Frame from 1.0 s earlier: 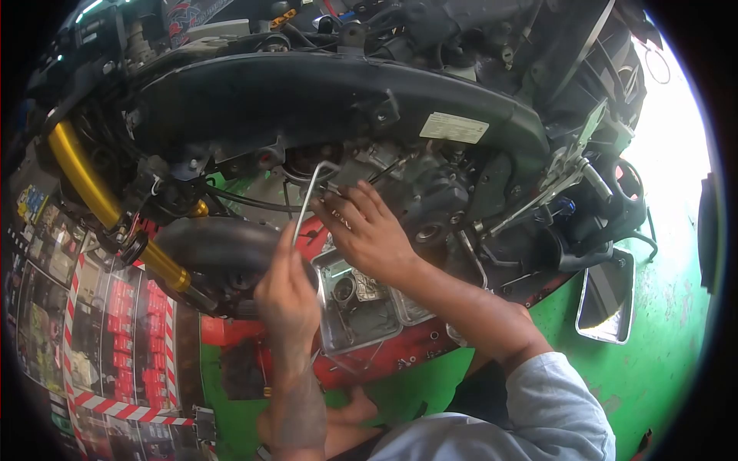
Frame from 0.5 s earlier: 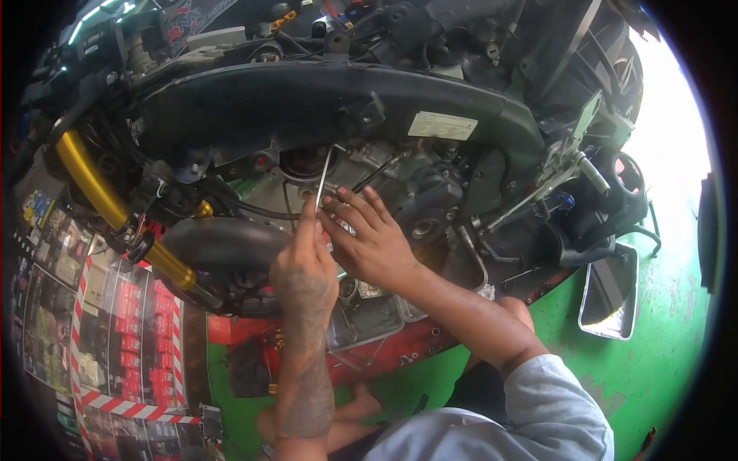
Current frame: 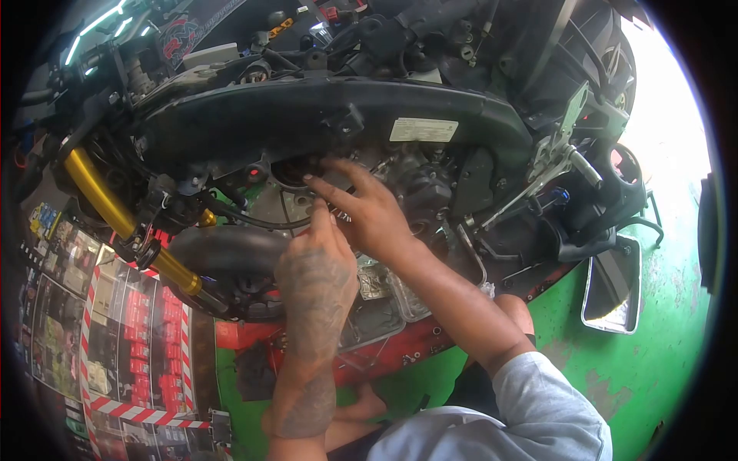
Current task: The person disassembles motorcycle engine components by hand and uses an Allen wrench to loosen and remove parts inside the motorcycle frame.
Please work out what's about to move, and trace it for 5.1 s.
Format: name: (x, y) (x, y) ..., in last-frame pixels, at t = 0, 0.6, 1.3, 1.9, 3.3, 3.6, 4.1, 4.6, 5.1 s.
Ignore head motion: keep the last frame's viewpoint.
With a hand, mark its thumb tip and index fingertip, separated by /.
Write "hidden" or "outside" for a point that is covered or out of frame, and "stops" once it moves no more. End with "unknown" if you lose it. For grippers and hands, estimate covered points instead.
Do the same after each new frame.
silver L-shaped Allen wrench: (312, 186) (312, 185) (310, 188) hidden (377, 348) hidden hidden hidden hidden
left hand: (329, 222)/(320, 207) (305, 225)/(302, 204) (306, 227)/(301, 206) (388, 156)/(376, 154) (370, 349)/(369, 348) (369, 344)/(366, 336) (369, 333)/(372, 324) (377, 333)/(379, 324) (368, 336)/(370, 327)
right hand: (327, 212)/(313, 176) (323, 212)/(326, 174) (339, 174)/(347, 153) (332, 165)/(344, 156) (329, 169)/(339, 149) (330, 166)/(343, 148) (336, 164)/(339, 147) (347, 152)/(348, 129) (361, 155)/(367, 137)

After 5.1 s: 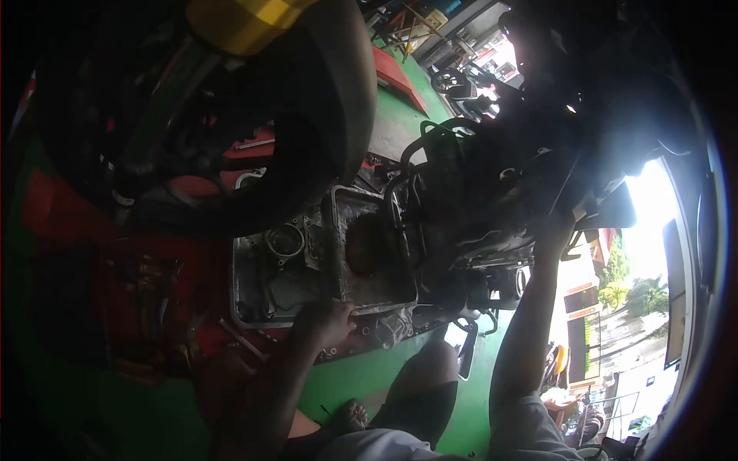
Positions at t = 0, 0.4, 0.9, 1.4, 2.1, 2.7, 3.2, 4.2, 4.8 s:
left hand: (353, 325)/(346, 313) (346, 327)/(338, 318) (350, 325)/(342, 315) (353, 325)/(347, 312) (352, 323)/(344, 312) (349, 322)/(343, 310) (344, 324)/(336, 307) (346, 310)/(339, 295) (356, 316)/(350, 301)
right hand: (546, 201)/(547, 193) (546, 204)/(551, 195) (546, 199)/(549, 193) (546, 201)/(548, 192) (547, 190)/(550, 185) (547, 192)/(546, 186) (550, 188)/(548, 187) stops

